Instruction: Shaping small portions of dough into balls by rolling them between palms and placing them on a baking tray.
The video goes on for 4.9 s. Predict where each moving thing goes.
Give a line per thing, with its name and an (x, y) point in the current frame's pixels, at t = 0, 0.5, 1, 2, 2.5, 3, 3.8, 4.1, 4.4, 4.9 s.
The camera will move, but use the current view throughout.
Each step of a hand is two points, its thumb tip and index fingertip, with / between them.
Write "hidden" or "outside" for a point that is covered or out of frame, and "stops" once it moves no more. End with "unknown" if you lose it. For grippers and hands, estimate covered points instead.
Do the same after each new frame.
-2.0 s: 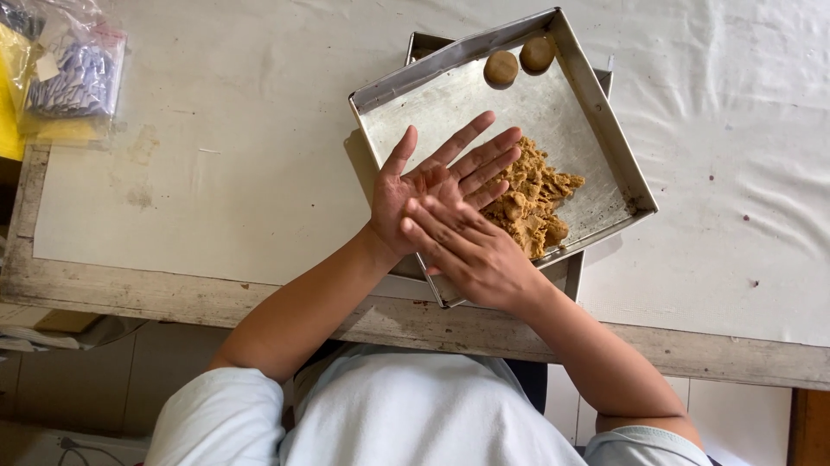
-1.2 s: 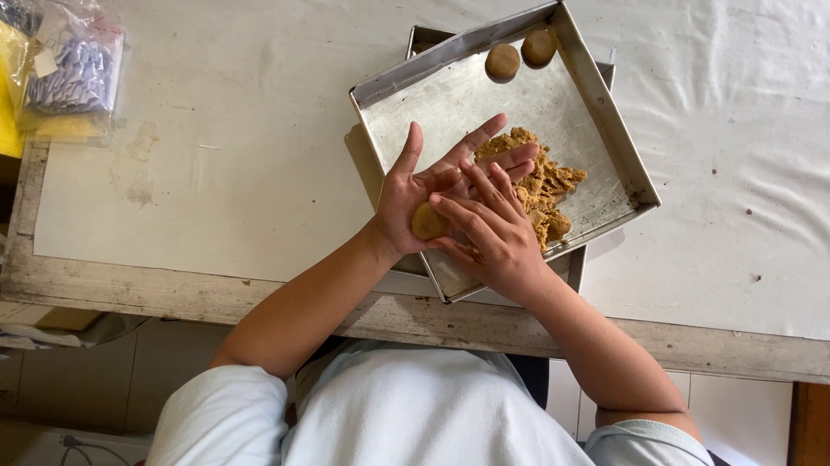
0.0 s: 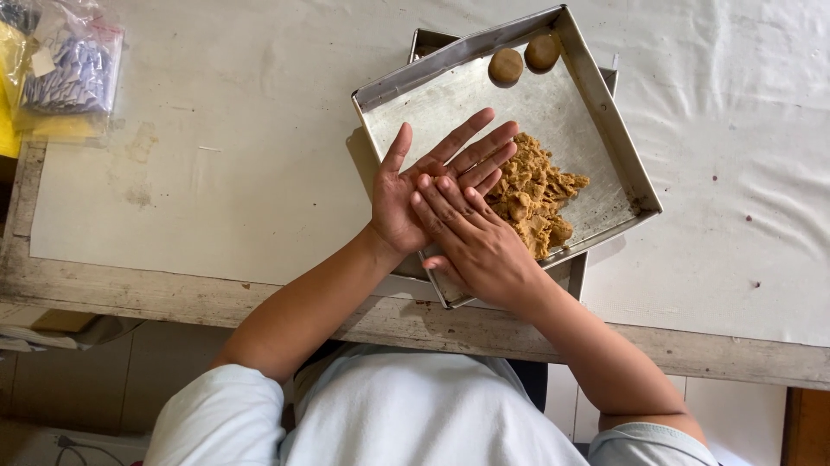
round brown dough piece: hidden (424, 200) (435, 197) (441, 197) (442, 196) (443, 197) (428, 208) (421, 205) (428, 201) (430, 205)
left hand: (419, 132)/(492, 111) (416, 126)/(487, 112) (396, 125)/(483, 106) (431, 137)/(485, 113) (401, 122)/(490, 113) (397, 121)/(489, 110) (414, 130)/(492, 119) (404, 123)/(481, 105) (398, 121)/(480, 103) (397, 122)/(485, 106)
right hand: (420, 265)/(411, 196) (426, 261)/(421, 188) (436, 251)/(440, 181) (437, 248)/(440, 181) (428, 255)/(423, 193) (423, 266)/(418, 200) (422, 253)/(427, 212) (423, 259)/(421, 183) (423, 255)/(413, 190) (421, 263)/(408, 209)

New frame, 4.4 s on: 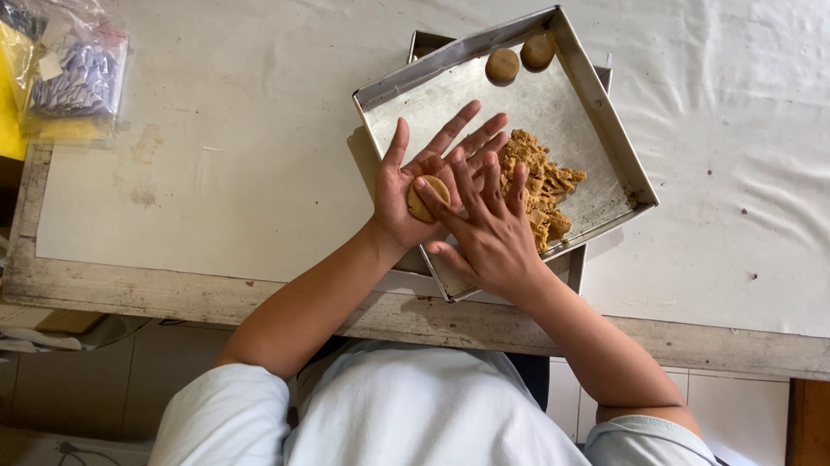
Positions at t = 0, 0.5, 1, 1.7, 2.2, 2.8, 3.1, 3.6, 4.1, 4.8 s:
round brown dough piece: (428, 198) (430, 202) (442, 217) (422, 197) (425, 204) (431, 202) (426, 201) (427, 208) (423, 207) (444, 217)
left hand: (398, 120)/(478, 102) (397, 121)/(483, 105) (407, 147)/(493, 109) (411, 125)/(473, 100) (412, 124)/(480, 103) (398, 122)/(478, 102) (395, 120)/(475, 102) (404, 123)/(482, 105) (396, 120)/(480, 105) (401, 146)/(483, 107)
right hand: (424, 250)/(414, 188) (423, 259)/(409, 206) (422, 245)/(444, 178) (425, 244)/(428, 179) (428, 247)/(418, 185) (420, 263)/(406, 203) (417, 269)/(401, 208) (423, 273)/(416, 190) (428, 276)/(427, 178) (421, 240)/(439, 176)

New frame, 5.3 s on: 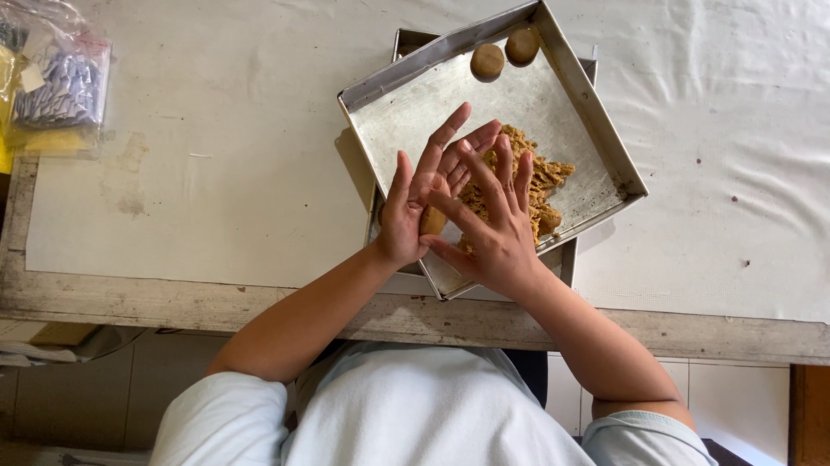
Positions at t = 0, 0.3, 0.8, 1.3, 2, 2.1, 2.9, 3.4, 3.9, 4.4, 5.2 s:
round brown dough piece: (433, 217) (431, 221) (434, 221) (441, 154) (449, 85) stops
round brown dough piece: (486, 62) (486, 62) (486, 62) (486, 62) (486, 62) (486, 62) (486, 62) (490, 71) (414, 196) (421, 191) (419, 191)
left hand: (395, 154)/(467, 105) (394, 151)/(469, 103) (386, 143)/(478, 110) (377, 136)/(475, 109) (382, 148)/(412, 117) (382, 148)/(414, 118) (393, 149)/(418, 120) (391, 145)/(422, 119) (383, 121)/(466, 99) (393, 119)/(477, 104) (386, 118)/(469, 100)
right hand: (421, 238)/(424, 194) (423, 242)/(415, 196) (427, 239)/(420, 205) (435, 238)/(424, 222) (457, 65)/(451, 59) (455, 58)/(451, 64) (474, 65)/(470, 37) (493, 75)/(491, 63) (425, 235)/(418, 169) (425, 260)/(413, 198) (422, 245)/(408, 181)

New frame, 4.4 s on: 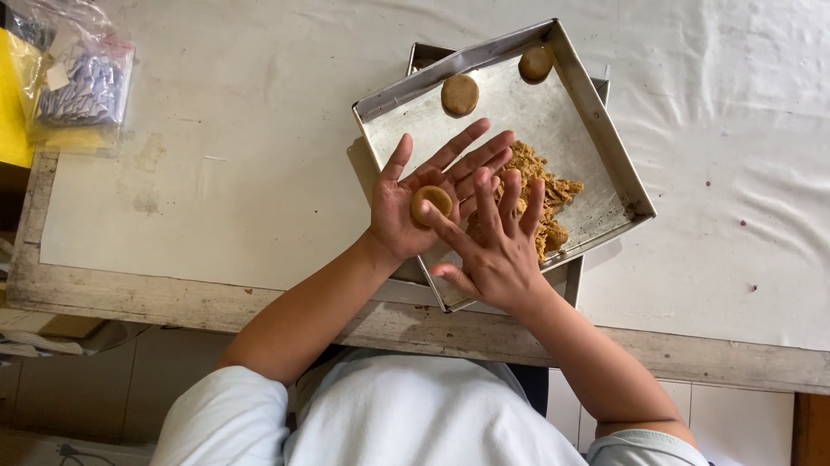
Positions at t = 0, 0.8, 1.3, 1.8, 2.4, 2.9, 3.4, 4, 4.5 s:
round brown dough piece: (431, 206) (428, 206) (427, 205) (432, 207) (441, 220) (440, 228) (416, 231) (423, 227) (429, 233)
right hand: (430, 271)/(421, 209) (428, 256)/(417, 193) (432, 248)/(426, 185) (433, 261)/(426, 196) (442, 243)/(439, 190) (445, 231)/(443, 211) (421, 291)/(411, 208) (439, 287)/(427, 213) (439, 253)/(429, 197)

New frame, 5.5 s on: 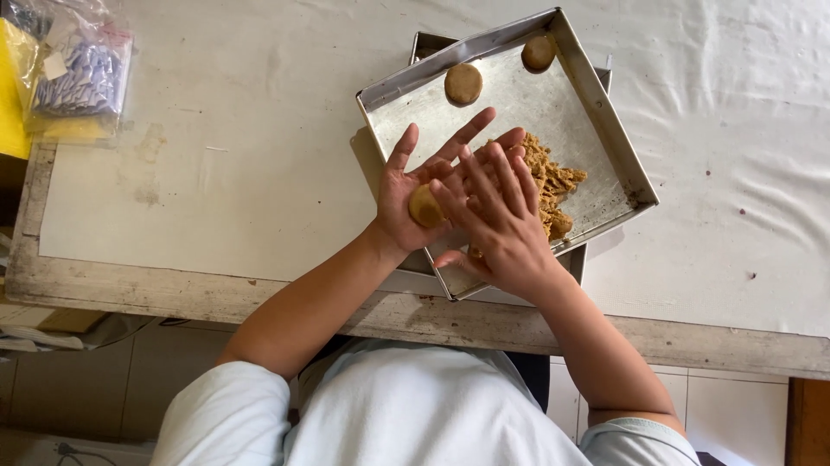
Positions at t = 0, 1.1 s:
left hand: (414, 119)/(494, 110) (398, 124)/(478, 97)
right hand: (430, 271)/(430, 186) (452, 218)/(457, 213)

